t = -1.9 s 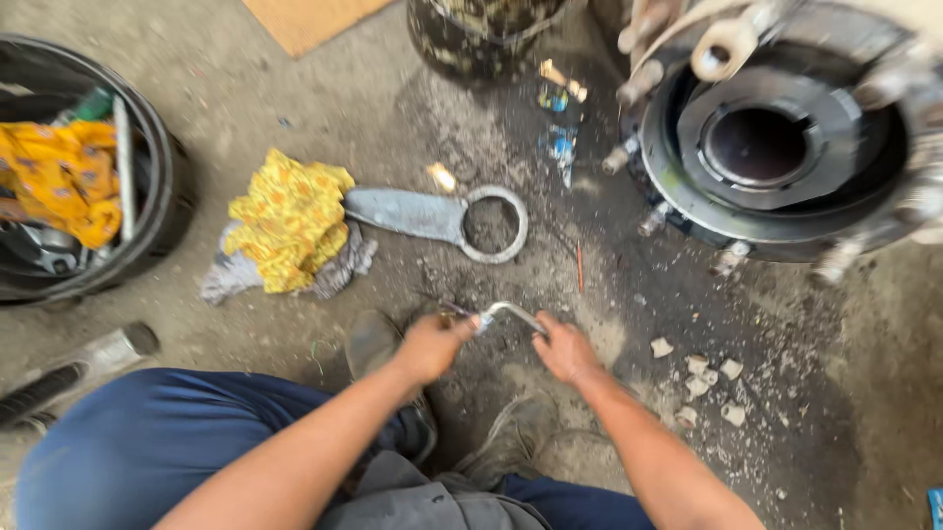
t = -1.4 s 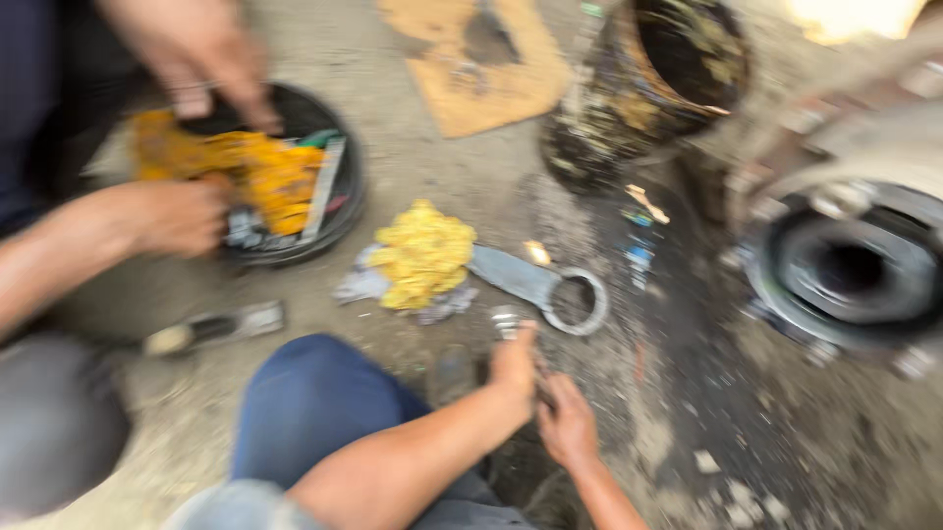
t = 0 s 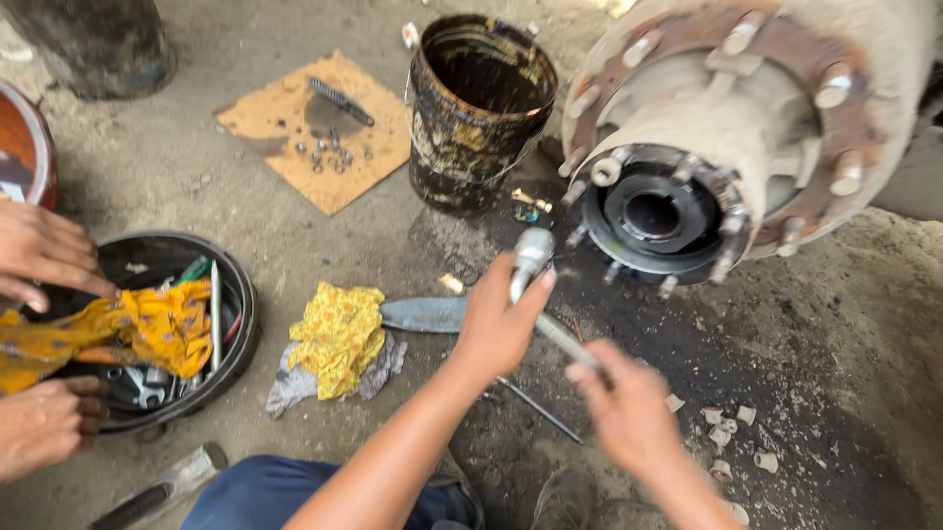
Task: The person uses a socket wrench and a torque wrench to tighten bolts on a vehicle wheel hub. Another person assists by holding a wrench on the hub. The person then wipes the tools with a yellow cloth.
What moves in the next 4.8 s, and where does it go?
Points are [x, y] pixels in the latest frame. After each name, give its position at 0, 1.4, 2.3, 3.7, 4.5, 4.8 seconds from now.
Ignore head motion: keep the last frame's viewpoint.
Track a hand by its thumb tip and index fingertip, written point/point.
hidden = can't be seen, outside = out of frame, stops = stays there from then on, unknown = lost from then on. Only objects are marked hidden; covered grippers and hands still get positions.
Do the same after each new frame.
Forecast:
L-shaped steel socket wrench: [553, 330] [597, 286] [653, 217] [652, 211] [567, 216] [600, 166]
left hand: [545, 283]/[526, 277] [614, 199]/[581, 178] [392, 314]/[381, 315] [373, 310]/[368, 314] [409, 314]/[405, 319] [380, 305]/[373, 313]
right hand: [573, 374]/[581, 372] [606, 335]/[616, 334] [793, 199]/[780, 175] [815, 169]/[762, 141] [506, 188]/[477, 200] outside

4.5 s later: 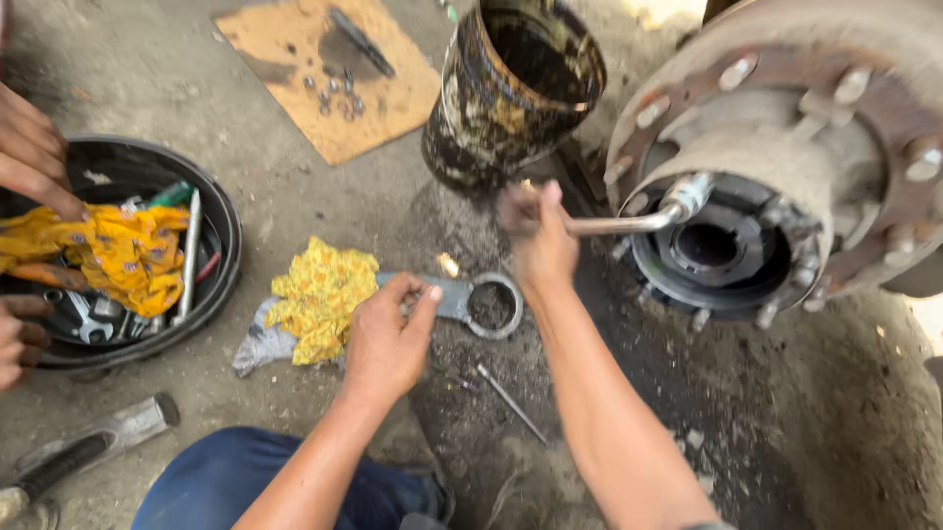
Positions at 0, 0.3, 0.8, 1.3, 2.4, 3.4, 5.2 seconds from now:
L-shaped steel socket wrench: [611, 225] [696, 186] [730, 252] [679, 188] [661, 182] [637, 237] [730, 223]
left hand: [433, 293]/[423, 296] [395, 275]/[382, 281] [444, 302]/[431, 306] [428, 299]/[414, 303] [441, 337]/[419, 336] [480, 349]/[457, 346] [468, 358]/[445, 356]
right hand: [557, 182]/[520, 187] outside [743, 284]/[795, 273] [732, 40]/outside [682, 47]/[607, 23] [581, 240]/[566, 263] [699, 301]/[778, 214]

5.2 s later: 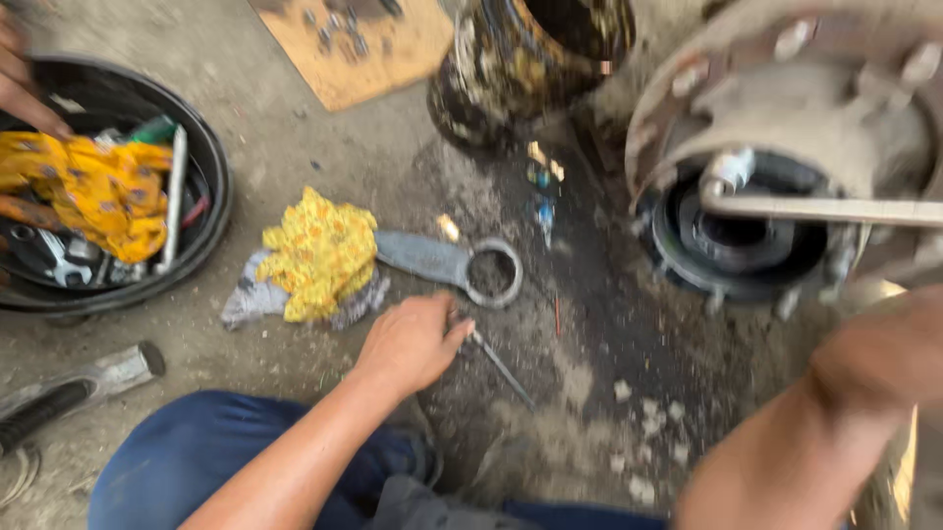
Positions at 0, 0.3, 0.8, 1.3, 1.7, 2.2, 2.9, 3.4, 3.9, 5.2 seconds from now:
L-shaped steel socket wrench: [803, 209] [759, 233] [647, 161] [530, 209] [512, 291] [618, 266] [710, 261] [655, 160] [630, 263] [642, 181]
left hand: [469, 328]/[445, 323] [482, 336]/[455, 330] [462, 337]/[437, 328] [444, 329]/[420, 322] [510, 285]/[482, 303] [634, 211]/[608, 233] [678, 161]/[659, 201] [684, 190]/[662, 154] [686, 176]/[640, 192] [676, 195]/[642, 181]
right hand: [759, 295]/[857, 202] [757, 269]/[820, 268] [624, 104]/[593, 100] [514, 203]/[495, 227] [519, 325]/[519, 308] [655, 327]/[652, 278] [760, 321]/[778, 308] [523, 157]/[520, 145] [617, 308]/[618, 292] [565, 290]/[565, 288]

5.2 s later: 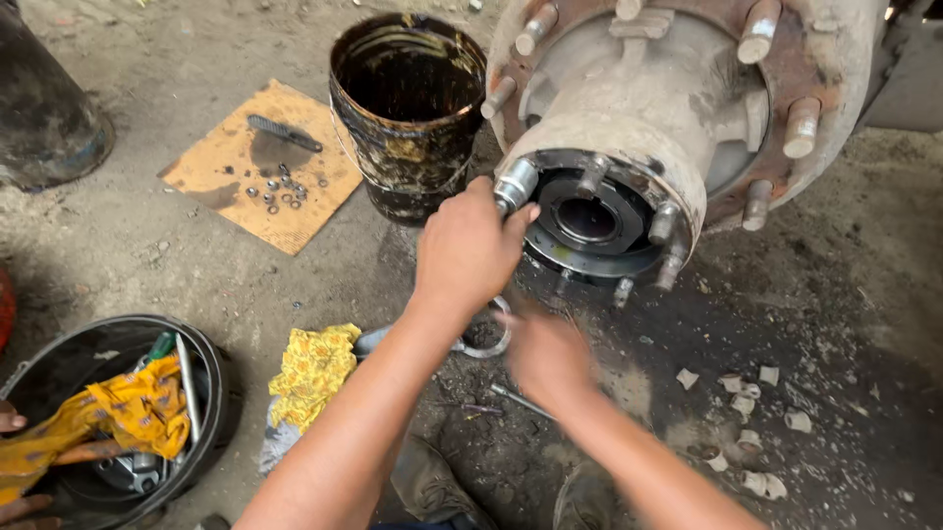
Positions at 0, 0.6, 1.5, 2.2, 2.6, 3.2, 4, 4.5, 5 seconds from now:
L-shaped steel socket wrench: [508, 206] [537, 228] [519, 224] [535, 385] [559, 451] [502, 489] [514, 478] [517, 484] [528, 489]
steel hub nut: hidden hidden hidden hidden [507, 271] [477, 249] [503, 181] [503, 179] [513, 178]
left hand: [527, 210]/[491, 214] [289, 313]/[277, 330] [385, 345]/[378, 358] [421, 325]/[415, 310] [539, 287]/[494, 230] [439, 236]/[471, 252] [502, 201]/[477, 186] [484, 183]/[477, 191] [504, 202]/[496, 194]
right hand: [504, 331]/[511, 326] [773, 242]/[804, 242] [472, 244]/[459, 261] [526, 403]/[555, 411] [564, 484]/[578, 474] [505, 499]/[529, 493] [536, 485]/[546, 486] [532, 492]/[545, 492] [540, 496]/[554, 495]

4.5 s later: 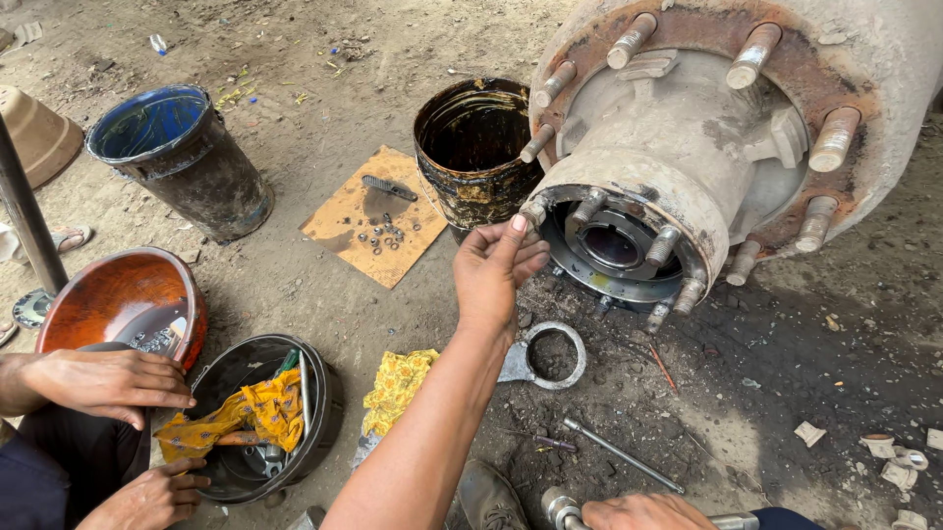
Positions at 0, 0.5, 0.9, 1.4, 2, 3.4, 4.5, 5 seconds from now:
L-shaped steel socket wrench: [575, 520] [578, 524] [583, 525] [580, 523] [585, 528] [587, 529] [558, 394] [553, 306]
left hand: [517, 220]/[516, 228] [534, 236]/[523, 229] [540, 233]/[516, 225] [548, 238]/[532, 229] [539, 223]/[511, 225] [538, 226]/[512, 224] [548, 357]/[568, 377] [510, 234]/[539, 251]
right hand: outside outside outside outside outside outside [576, 433]/[559, 387] [588, 354]/[576, 304]

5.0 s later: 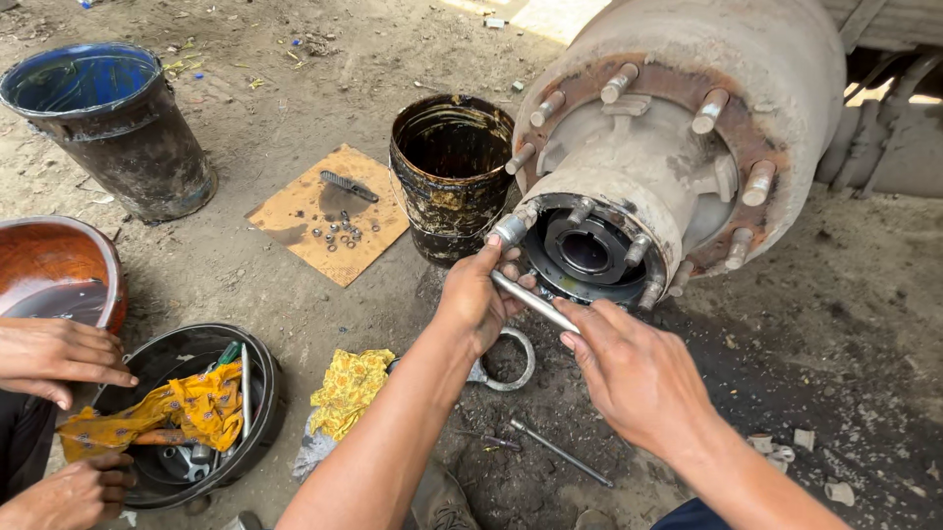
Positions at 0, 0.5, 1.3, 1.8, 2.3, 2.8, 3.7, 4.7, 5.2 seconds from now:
L-shaped steel socket wrench: [533, 302] [535, 313] [503, 324] [507, 318] [537, 304] [542, 325] [552, 298] hidden hidden
left hand: [493, 237]/[518, 254] [505, 240]/[519, 248] [522, 255]/[513, 248] [509, 242]/[508, 244] [508, 223]/[523, 236] [526, 247]/[524, 248] [535, 226]/[525, 206] unknown
right hand: [571, 341]/[562, 298] [568, 350]/[568, 337] [486, 341]/[495, 358] [504, 338]/[514, 341] [543, 336]/[564, 333] [537, 376]/[576, 368] [547, 322]/[564, 314] unknown

